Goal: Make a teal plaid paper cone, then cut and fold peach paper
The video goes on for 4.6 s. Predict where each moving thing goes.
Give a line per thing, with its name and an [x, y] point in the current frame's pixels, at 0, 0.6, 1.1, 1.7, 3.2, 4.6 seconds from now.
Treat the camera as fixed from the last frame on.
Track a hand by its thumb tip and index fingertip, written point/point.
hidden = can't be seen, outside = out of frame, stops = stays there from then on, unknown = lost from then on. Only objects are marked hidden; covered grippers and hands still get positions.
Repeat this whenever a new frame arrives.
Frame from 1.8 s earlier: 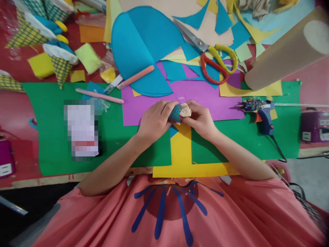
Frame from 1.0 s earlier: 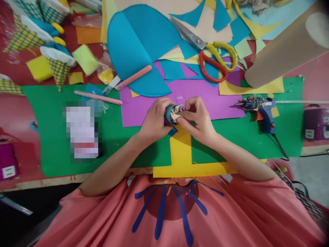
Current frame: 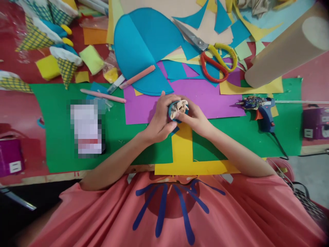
teal plaid paper cone: [174, 110] [186, 98] [179, 100] [180, 100] [170, 112] [167, 112]
crumpled peach paper wad: [179, 108] [187, 100] [180, 103] hidden [172, 111] [168, 110]
left hand: [177, 123]/[182, 101] [183, 103]/[186, 89] [178, 101]/[180, 91] [179, 101]/[178, 88] [178, 115]/[175, 109] [172, 110]/[167, 108]
right hand: [170, 113]/[170, 100] [182, 102]/[180, 86] [178, 100]/[175, 87] [180, 104]/[178, 91] [182, 108]/[181, 102] [177, 128]/[165, 117]

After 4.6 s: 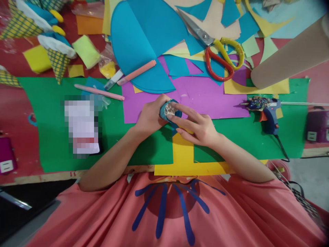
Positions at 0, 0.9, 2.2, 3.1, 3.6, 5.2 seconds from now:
teal plaid paper cone: [169, 111] [169, 112] [171, 110] [173, 103] [171, 98] [159, 102]
large rounded teal paper sheet: [147, 41] [147, 41] [147, 41] [147, 41] [147, 41] outside
left hand: [174, 110]/[168, 107] [175, 110]/[170, 107] [172, 110]/[169, 101] [169, 108]/[174, 96] [168, 108]/[172, 93] outside
right hand: [179, 128]/[166, 117] [180, 131]/[167, 117] [178, 126]/[168, 115] [176, 122]/[169, 109] [179, 114]/[171, 104] [187, 106]/[181, 95]

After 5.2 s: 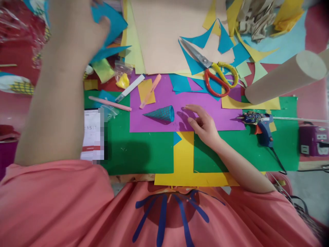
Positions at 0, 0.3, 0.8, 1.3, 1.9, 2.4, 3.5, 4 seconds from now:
large rounded teal paper sheet: [109, 27] [82, 26] stops
peach paper sheet: [167, 41] [167, 41] [167, 41] [168, 41] [171, 37] [170, 53] [172, 74] [178, 92]
red and yellow scissors: [211, 67] [211, 67] [211, 67] [211, 67] [210, 61] [218, 52] stops
left hand: [128, 25]/[122, 21] [156, 76]/[147, 63] [156, 68]/[147, 63] [149, 64]/[148, 66] [155, 42]/[154, 44] [186, 94]/[184, 94] [153, 93]/[155, 86] [157, 117]/[171, 118]
right hand: [188, 118]/[183, 108] [188, 118]/[183, 109] [188, 118]/[183, 108] [192, 112]/[187, 104] [198, 63]/[204, 65] [199, 90]/[187, 74] [208, 112]/[191, 100] [207, 101]/[197, 90]

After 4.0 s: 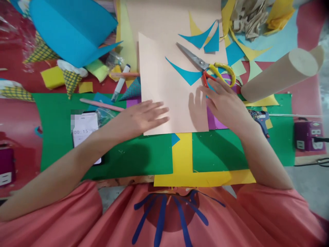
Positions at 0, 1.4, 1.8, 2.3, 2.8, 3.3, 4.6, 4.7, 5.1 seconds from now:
teal plaid paper cone: [133, 90] [133, 90] [123, 86] stops
crumpled peach paper wad: hidden [142, 95] [130, 83] stops
peach paper sheet: [174, 93] [184, 124] [184, 122] [183, 119] [182, 111] [183, 107] stops
left hand: [154, 118]/[168, 119] [143, 124]/[139, 95] [126, 88]/[125, 74] [168, 167]/[169, 140] [163, 133]/[160, 138] [161, 123]/[160, 114] [181, 143]/[180, 124] stops
right hand: [204, 100]/[193, 90] [189, 163]/[184, 142] [185, 169]/[182, 142] [187, 163]/[184, 144] [202, 144]/[189, 136] [190, 136]/[182, 125] [188, 132]/[182, 122] stops

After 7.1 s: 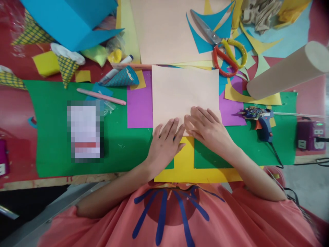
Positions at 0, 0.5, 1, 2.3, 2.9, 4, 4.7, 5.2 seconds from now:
left hand: [182, 141]/[185, 125] [169, 130]/[178, 119] [168, 133]/[180, 123] [175, 137]/[181, 121] [182, 145]/[182, 123] [179, 148]/[183, 131] [151, 146]/[156, 128] [149, 147]/[152, 130]
right hand: [191, 129]/[186, 117] [184, 126]/[183, 109] [191, 133]/[184, 119] [187, 139]/[180, 127] [194, 142]/[187, 133] [194, 141]/[188, 132] [214, 145]/[211, 134] [217, 146]/[213, 134]

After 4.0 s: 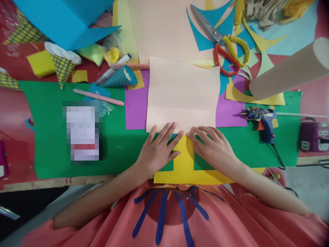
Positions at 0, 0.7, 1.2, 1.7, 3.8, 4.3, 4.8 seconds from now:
peach paper sheet: [183, 97] [184, 98] [183, 98] [184, 99] [175, 107] [182, 105] [184, 104]
left hand: [179, 149]/[183, 132] [150, 147]/[155, 129] [148, 149]/[151, 131] [147, 146]/[151, 134] [149, 101]/[156, 107] [164, 97]/[161, 108] [151, 97]/[166, 84]
right hand: [194, 143]/[188, 133] [214, 147]/[212, 135] [217, 147]/[214, 135] [221, 134]/[217, 123] [252, 127]/[249, 123] [186, 124]/[187, 127] [167, 150]/[153, 120]

